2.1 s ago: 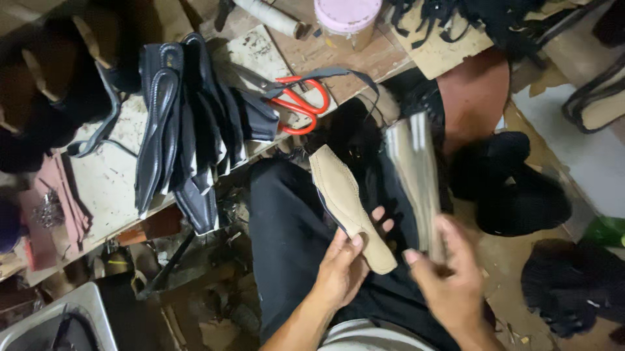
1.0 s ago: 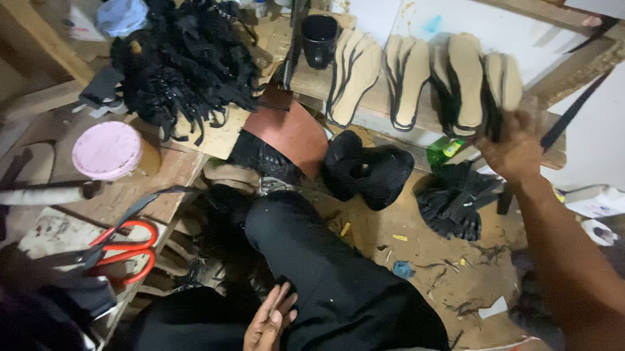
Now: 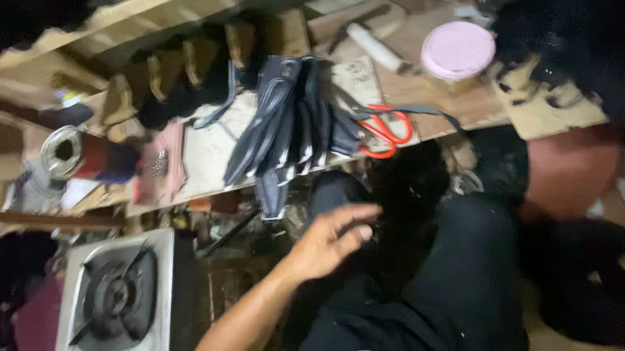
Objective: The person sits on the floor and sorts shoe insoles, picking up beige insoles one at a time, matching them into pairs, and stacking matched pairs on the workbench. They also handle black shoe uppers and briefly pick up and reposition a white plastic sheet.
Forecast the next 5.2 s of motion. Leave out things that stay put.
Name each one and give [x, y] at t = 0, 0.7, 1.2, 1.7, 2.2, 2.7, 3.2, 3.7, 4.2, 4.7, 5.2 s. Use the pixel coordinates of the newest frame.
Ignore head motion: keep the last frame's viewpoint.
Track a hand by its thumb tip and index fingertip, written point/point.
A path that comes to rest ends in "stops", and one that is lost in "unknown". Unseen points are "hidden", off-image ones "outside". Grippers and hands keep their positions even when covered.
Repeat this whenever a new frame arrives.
bunch of black and beige insoles: [262, 122] [261, 103] [245, 95] [345, 253] [402, 310] [378, 321] [405, 324] [395, 240] [356, 231] [401, 265] [419, 291]
beige insole with black edging: hidden hidden hidden hidden hidden hidden hidden hidden [313, 219] [342, 263] [340, 268]
left hand: [365, 232]/[372, 210] [273, 120]/[254, 82] [254, 117]/[240, 87] [346, 252]/[351, 225] [364, 289]/[369, 275] [361, 273]/[391, 272] [375, 330]/[394, 299] [382, 309]/[385, 272] [348, 244]/[361, 234] [383, 305]/[386, 284] [386, 316]/[387, 278]
right hand: [536, 344]/[555, 323] [413, 303]/[417, 288] [408, 299]/[409, 283] [386, 300]/[398, 267] [408, 300]/[430, 254] outside/[376, 345] outside [433, 317]/[444, 293] [428, 335]/[431, 313] [387, 346]/[408, 313] [430, 337]/[447, 307]

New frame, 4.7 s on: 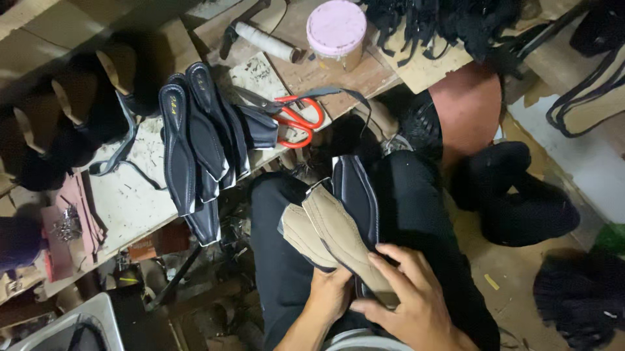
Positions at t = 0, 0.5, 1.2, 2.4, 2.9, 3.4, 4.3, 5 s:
bunch of black and beige insoles: [353, 214] [374, 230] outside hidden hidden hidden hidden outside
pair of beige insoles: hidden hidden hidden [423, 228] [421, 230] [418, 221] [435, 221] outside
beige insole with black edging: [308, 239] [304, 242] hidden [351, 246] [366, 242] [364, 244] [369, 245] [409, 236]
left hand: [355, 261]/[352, 242] [359, 268]/[351, 236] [339, 262]/[328, 238] [356, 241]/[367, 228] [365, 234]/[377, 228] [351, 227]/[374, 220] [351, 226]/[378, 221] [325, 218]/[338, 213]
right hand: [366, 292]/[375, 256] [400, 270]/[406, 240] outside [443, 273]/[452, 249] [451, 283]/[455, 254] [430, 271]/[436, 244] [452, 276]/[462, 250] outside

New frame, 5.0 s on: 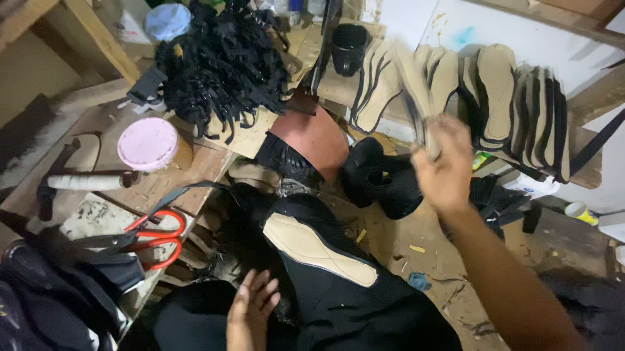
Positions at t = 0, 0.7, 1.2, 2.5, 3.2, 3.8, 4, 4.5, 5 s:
pair of beige insoles: [415, 96] [414, 78] [414, 78] hidden hidden hidden hidden hidden hidden
beige insole with black edging: [318, 250] [319, 250] [391, 86] hidden hidden hidden hidden hidden hidden
bundle of black and beige insoles: [59, 288] [59, 288] [59, 288] [59, 288] [59, 288] [48, 250] [57, 242] [44, 261] [39, 268]
black insole with gold logo: [32, 335] [32, 335] [32, 335] [32, 335] outside outside stops
black insole with white edges: outside outside outside outside outside outside outside outside [84, 313]
long grey trim strip: [174, 193] [174, 193] [174, 193] [174, 193] [174, 193] [174, 193] [174, 193] [174, 193] [112, 213]
left hand: [239, 284]/[254, 271] [278, 281]/[279, 269] [292, 286]/[289, 274] [150, 273]/[65, 262] [115, 335]/[40, 303] [137, 241]/[81, 220] [129, 245]/[92, 217] [106, 269]/[61, 230] [43, 248]/[37, 243]
right hand: [416, 149]/[427, 122] [342, 266]/[334, 241] [401, 116]/[406, 105] [296, 254]/[292, 249] [296, 257]/[292, 251] [296, 255]/[292, 249] stops

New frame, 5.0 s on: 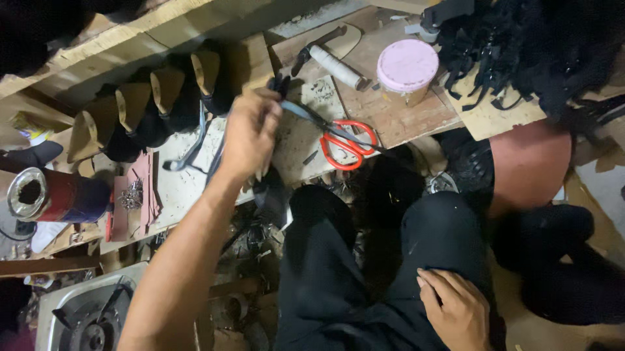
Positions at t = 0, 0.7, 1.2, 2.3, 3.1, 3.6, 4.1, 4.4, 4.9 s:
bundle of black and beige insoles: [266, 132] [283, 115] [276, 115] [382, 298] [364, 306] [369, 298] [382, 289] [400, 271] [373, 289]
black insole with white edges: [270, 190] [276, 179] [276, 179] [276, 179] [276, 179] [265, 139] [267, 101] stops
long grey trim strip: [327, 127] [330, 124] [330, 124] [330, 124] [332, 124] [274, 88] [204, 130] [10, 347] [304, 334]
left hand: [273, 117]/[273, 111] [276, 154]/[266, 95] [289, 162]/[264, 110] [318, 307]/[363, 271] [295, 135]/[290, 119] [245, 39]/[246, 39] outside/[35, 102] outside outside
right hand: [422, 280]/[422, 270] [420, 278]/[420, 269] [416, 279]/[416, 269] [405, 320]/[416, 288] [405, 334]/[402, 280] [409, 321]/[413, 276] [430, 312]/[427, 262] [444, 289]/[443, 245] [418, 317]/[421, 270]

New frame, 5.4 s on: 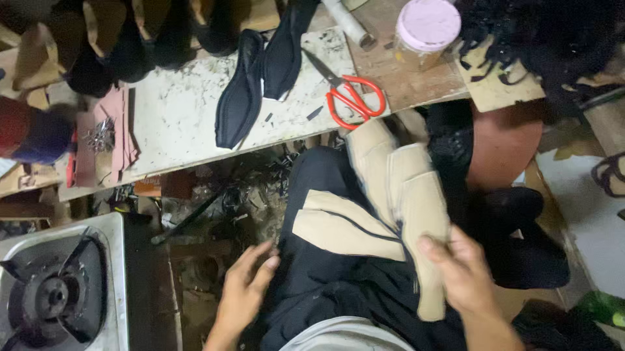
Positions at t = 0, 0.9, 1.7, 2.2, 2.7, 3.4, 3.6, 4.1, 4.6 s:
bundle of black and beige insoles: [400, 210] [353, 234] [363, 213] [375, 215] [357, 218] [356, 225] [351, 223] stops
small stack of beige insoles: hidden [377, 258] [426, 228] [429, 221] [595, 227] outside outside outside outside
left hand: [273, 264]/[267, 245] [349, 256]/[368, 221] [376, 246]/[386, 221] [376, 228]/[404, 226] [367, 231]/[376, 218] [360, 237]/[370, 225] [352, 236]/[365, 224] stops
right hand: [422, 239]/[418, 224] [372, 256]/[378, 227] [422, 267]/[431, 244] [406, 270]/[439, 237] [535, 266]/[585, 248] outside outside outside outside

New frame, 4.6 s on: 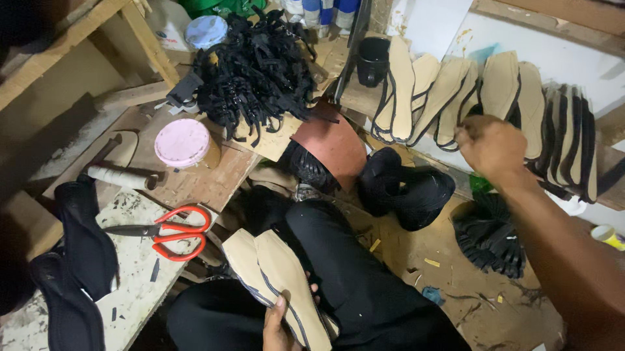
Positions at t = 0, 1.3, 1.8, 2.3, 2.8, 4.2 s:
bundle of black and beige insoles: [278, 288] [275, 287] [282, 249] [289, 261] [320, 267] [319, 269]
small stack of beige insoles: [501, 93] [518, 105] stops
beige insole with black edging: hidden hidden [312, 252] [315, 262] [401, 166] [467, 90]
left hand: [281, 296]/[291, 275] [274, 292]/[287, 277] [307, 265]/[307, 251] [306, 275]/[311, 257] [329, 282]/[329, 266] [325, 278]/[331, 267]
right hand: [462, 132]/[467, 125] [533, 97]/[539, 91] [341, 283]/[337, 248] [342, 284]/[339, 235] [434, 172]/[438, 160] [420, 143]/[420, 117]

